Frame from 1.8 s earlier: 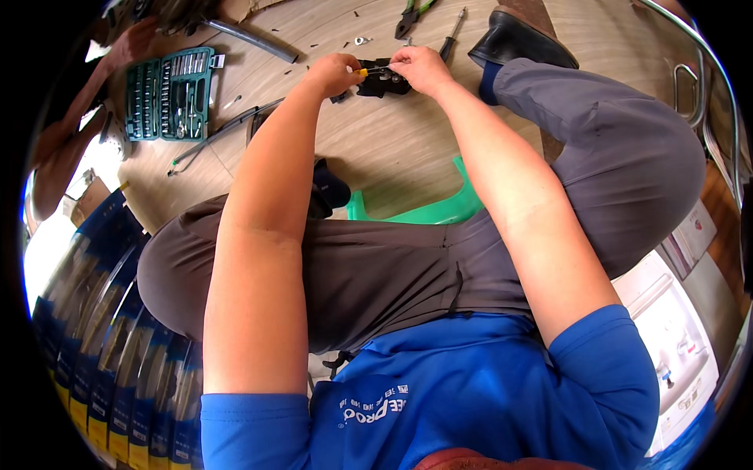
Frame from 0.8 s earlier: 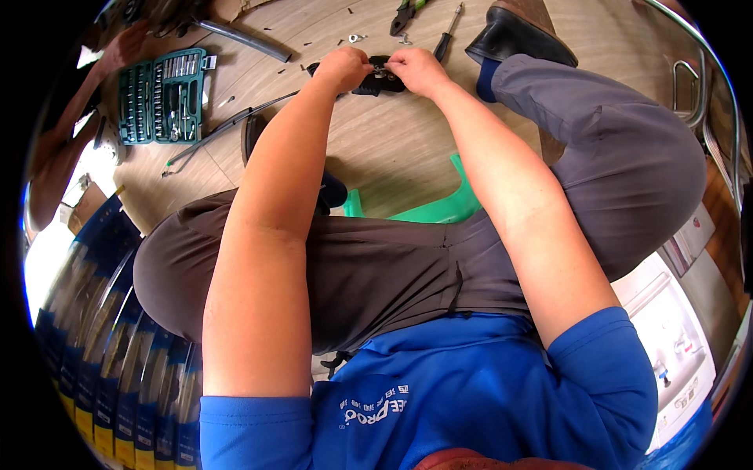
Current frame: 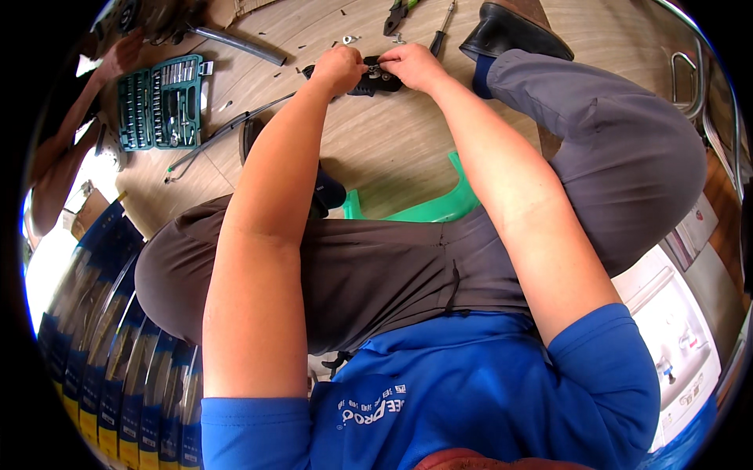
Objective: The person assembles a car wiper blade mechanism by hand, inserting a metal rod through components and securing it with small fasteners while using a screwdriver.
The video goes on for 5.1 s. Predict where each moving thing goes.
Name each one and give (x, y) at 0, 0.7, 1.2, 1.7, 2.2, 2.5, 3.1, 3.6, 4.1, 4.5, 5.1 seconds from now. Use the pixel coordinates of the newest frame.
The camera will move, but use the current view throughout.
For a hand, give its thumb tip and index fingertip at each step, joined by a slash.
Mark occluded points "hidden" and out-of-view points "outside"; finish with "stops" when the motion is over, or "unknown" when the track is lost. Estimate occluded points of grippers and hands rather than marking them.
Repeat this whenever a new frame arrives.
right hand: (382, 63)/(379, 59) (386, 76)/(379, 72) (391, 80)/(379, 76) stops

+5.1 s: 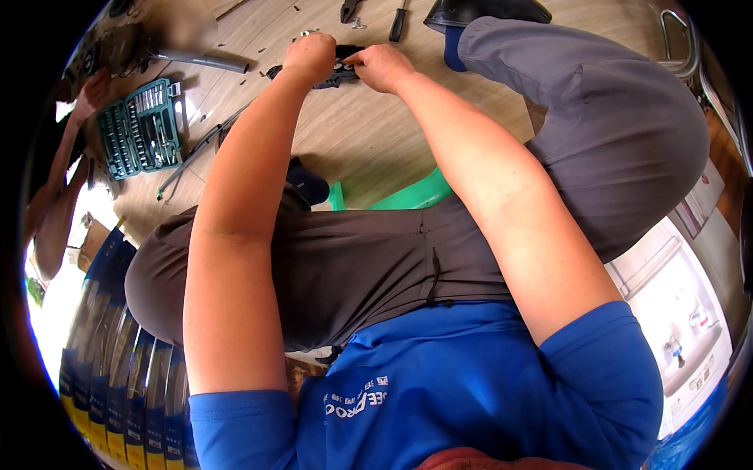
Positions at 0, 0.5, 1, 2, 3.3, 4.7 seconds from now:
black control cables with yellow and green ends: (214, 130) (214, 130) (212, 133) (214, 129) (216, 126) (202, 144)
left hand: (324, 59)/(322, 52) (327, 57)/(320, 50) (332, 58)/(327, 55) (324, 57)/(329, 54) (323, 57)/(330, 54) (298, 47)/(295, 46)

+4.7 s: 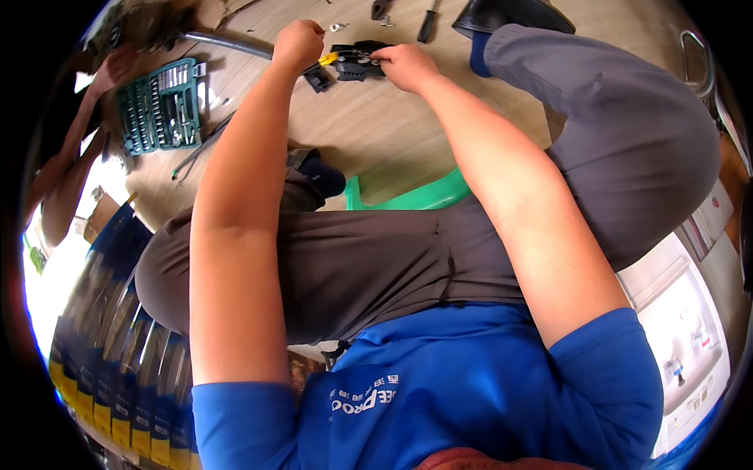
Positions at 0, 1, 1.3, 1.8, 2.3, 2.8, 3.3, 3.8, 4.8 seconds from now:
black control cables with yellow and green ends: (221, 127) (214, 131) (209, 133) (223, 169) (226, 165) (214, 137) (215, 136) (221, 153) (219, 147)
left hand: (325, 39)/(322, 37) (323, 76)/(321, 68) (317, 79)/(319, 75) (322, 82)/(323, 82) (327, 81)/(325, 83) (325, 75)/(323, 74) (327, 78)/(324, 79) stops

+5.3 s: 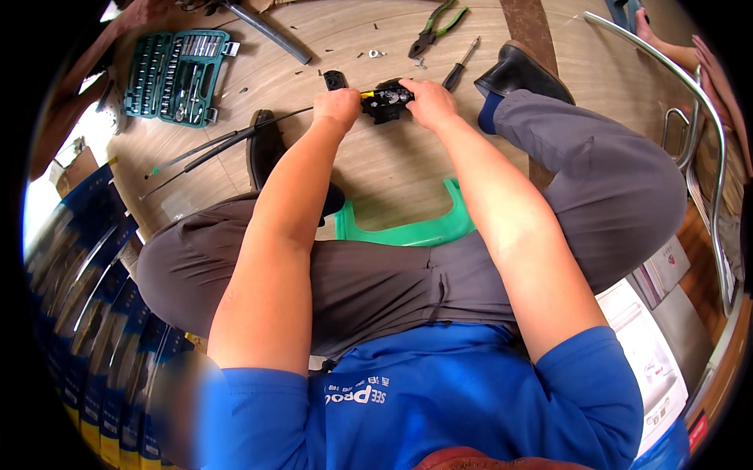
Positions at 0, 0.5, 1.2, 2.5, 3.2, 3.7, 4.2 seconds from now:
black control cables with yellow and green ends: (242, 133) (236, 150) stops
left hand: (351, 103)/(348, 104) (321, 93)/(320, 83) (312, 164)/(298, 150) (240, 104)/(229, 43) (203, 140)/(192, 82) (213, 143)/(198, 103) (225, 136)/(210, 96)
right hand: (415, 102)/(401, 85) (418, 98)/(407, 74) (402, 51)/(394, 47) (424, 76)/(418, 78) (409, 93)/(410, 90) (407, 94)/(411, 89) (407, 94)/(418, 88)

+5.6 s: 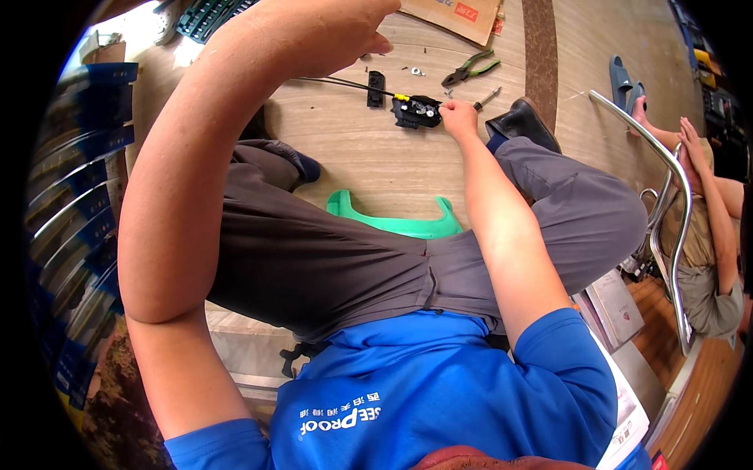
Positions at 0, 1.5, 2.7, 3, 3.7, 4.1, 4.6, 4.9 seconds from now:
black control cables with yellow and green ends: (315, 79) (315, 79) (315, 79) (315, 79) (326, 51) (317, 68) (309, 66) (318, 59)
left hand: (385, 41)/(368, 21) (390, 48)/(373, 30) (376, 59)/(376, 37) (352, 102)/(347, 90) (366, 96)/(371, 97) (370, 102)/(371, 102) (393, 104)/(402, 96) (397, 115)/(401, 102)
right hand: (439, 108)/(442, 108) (456, 109)/(454, 110) (432, 104)/(429, 99) (434, 106)/(434, 101) (429, 109)/(432, 104) (429, 110)/(433, 104) (453, 110)/(455, 108) (458, 115)/(460, 115)

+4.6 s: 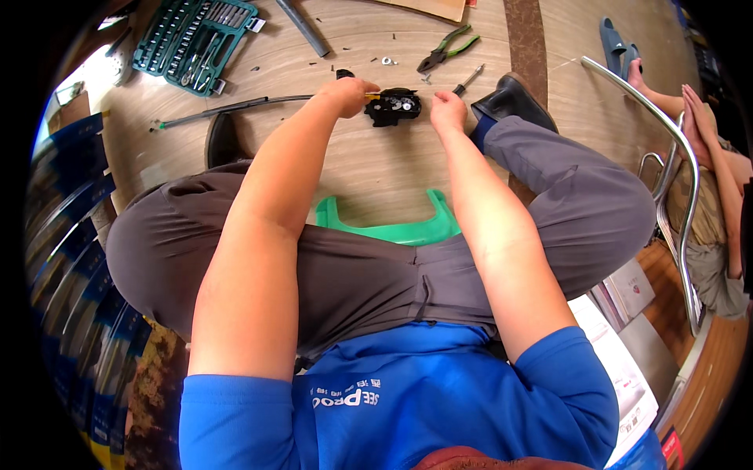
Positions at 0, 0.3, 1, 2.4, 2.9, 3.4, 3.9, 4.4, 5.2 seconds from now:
black plastic latch mechanism: (393, 107) (401, 93) (389, 77) (371, 87) (374, 97) (359, 114) (313, 120) (305, 114) (320, 86)
black control cables with yellow and green ends: (247, 103) (254, 95) (252, 84) (250, 92) (252, 100) (243, 110) (227, 114) (228, 111) (229, 102)
left hand: (366, 101)/(375, 90) (372, 113)/(375, 97) (376, 113)/(372, 102) (379, 105)/(366, 99) (376, 117)/(369, 108) (370, 107)/(378, 102) (360, 110)/(378, 101) stops
right hand: (433, 96)/(436, 93) (440, 100)/(442, 99) (426, 74)/(429, 71) (393, 114)/(402, 97) (395, 113)/(403, 95) (397, 104)/(395, 100) (394, 104)/(397, 103) (391, 106)/(395, 104) (459, 88)/(461, 88)

